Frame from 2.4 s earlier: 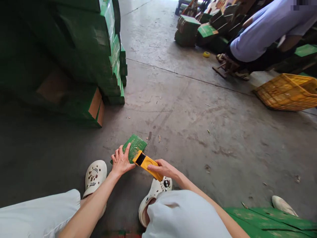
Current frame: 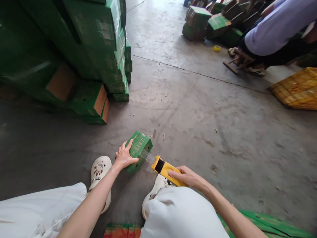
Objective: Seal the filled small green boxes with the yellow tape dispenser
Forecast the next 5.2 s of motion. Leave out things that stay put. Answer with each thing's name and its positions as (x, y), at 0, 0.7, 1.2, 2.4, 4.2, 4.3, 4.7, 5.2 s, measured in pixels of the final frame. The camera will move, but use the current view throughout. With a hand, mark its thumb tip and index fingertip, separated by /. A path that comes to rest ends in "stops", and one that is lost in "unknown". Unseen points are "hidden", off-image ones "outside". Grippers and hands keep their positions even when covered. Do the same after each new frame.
yellow tape dispenser: (167, 171) (137, 151) (158, 169) (150, 151) (149, 151) (150, 151) (239, 160) outside
small closed green box: (137, 150) (127, 140) (130, 143) (122, 139) (87, 96) stops
left hand: (136, 159)/(132, 140) (129, 157)/(122, 136) (129, 156)/(126, 137) (116, 141)/(117, 130) unknown
right hand: (167, 172)/(175, 180) (133, 149)/(141, 155) (156, 167)/(162, 175) (148, 147)/(153, 152) (146, 145)/(153, 154) (147, 145)/(153, 154) (249, 163)/(228, 163) outside

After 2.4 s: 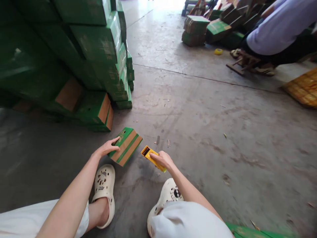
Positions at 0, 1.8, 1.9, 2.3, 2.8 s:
yellow tape dispenser: (153, 159) (152, 159) (153, 158) (250, 171) outside
small closed green box: (125, 146) (92, 105) stops
right hand: (151, 154)/(156, 160) (149, 153)/(156, 162) (150, 152)/(156, 162) (261, 175)/(238, 175) outside

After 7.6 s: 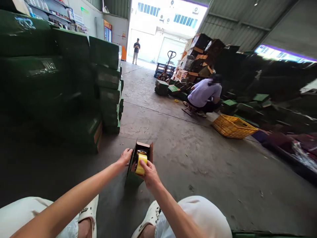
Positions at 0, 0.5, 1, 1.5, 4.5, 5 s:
yellow tape dispenser: (141, 163) (160, 163) (156, 168) (158, 177) (181, 167) (169, 165)
right hand: (141, 158)/(139, 158) (177, 164)/(168, 166) (157, 174)/(157, 178) (166, 174)/(159, 181) (185, 164)/(181, 173) (173, 163)/(172, 172)

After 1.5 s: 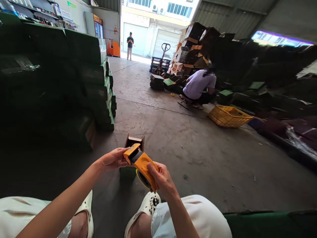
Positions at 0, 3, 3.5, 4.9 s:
yellow tape dispenser: (142, 167) (163, 155) (154, 155) (150, 158)
right hand: (148, 162)/(144, 170) (166, 152)/(165, 161) (156, 152)/(157, 161) (150, 155)/(153, 163)

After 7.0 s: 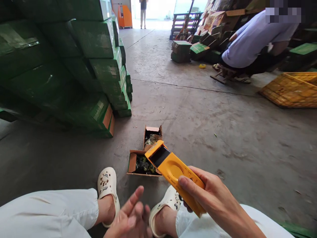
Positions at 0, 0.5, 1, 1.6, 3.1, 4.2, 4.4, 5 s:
yellow tape dispenser: (174, 176) (184, 164) (156, 138) (157, 137) (166, 130) (168, 151) (156, 155) (156, 156)
right hand: (176, 176)/(176, 183) (185, 164)/(189, 173) (157, 149)/(160, 145) (158, 147)/(157, 141) (163, 139)/(167, 134) (167, 161)/(170, 154) (159, 164)/(157, 159) (158, 165)/(156, 158)

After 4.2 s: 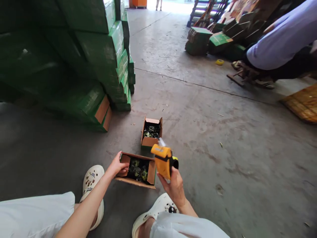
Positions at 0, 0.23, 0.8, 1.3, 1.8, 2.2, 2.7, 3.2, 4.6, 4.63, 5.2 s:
yellow tape dispenser: (164, 161) (150, 162) (150, 162) (154, 163) (153, 153) (151, 153) (146, 157) (147, 157) (132, 166) (132, 166) (146, 143)
small open filled green box: (137, 170) (138, 171) (138, 170) (138, 170) (138, 171) (136, 171) (126, 171) (126, 172) (128, 168) (128, 168) (132, 166)
left hand: (130, 163)/(122, 153) (131, 163)/(126, 154) (127, 160)/(121, 151) (135, 171)/(137, 173) (133, 175)/(132, 176) (131, 175)/(129, 178) (133, 174)/(132, 173) (133, 179)/(132, 178) (113, 175)/(114, 171) (113, 175)/(114, 170) (114, 172)/(118, 162)
right hand: (161, 173)/(166, 164) (151, 173)/(150, 166) (151, 174)/(150, 165) (155, 173)/(155, 164) (152, 165)/(154, 157) (150, 165)/(152, 156) (147, 169)/(148, 160) (147, 169)/(148, 160) (139, 171)/(132, 166) (139, 171)/(132, 166) (144, 154)/(145, 149)

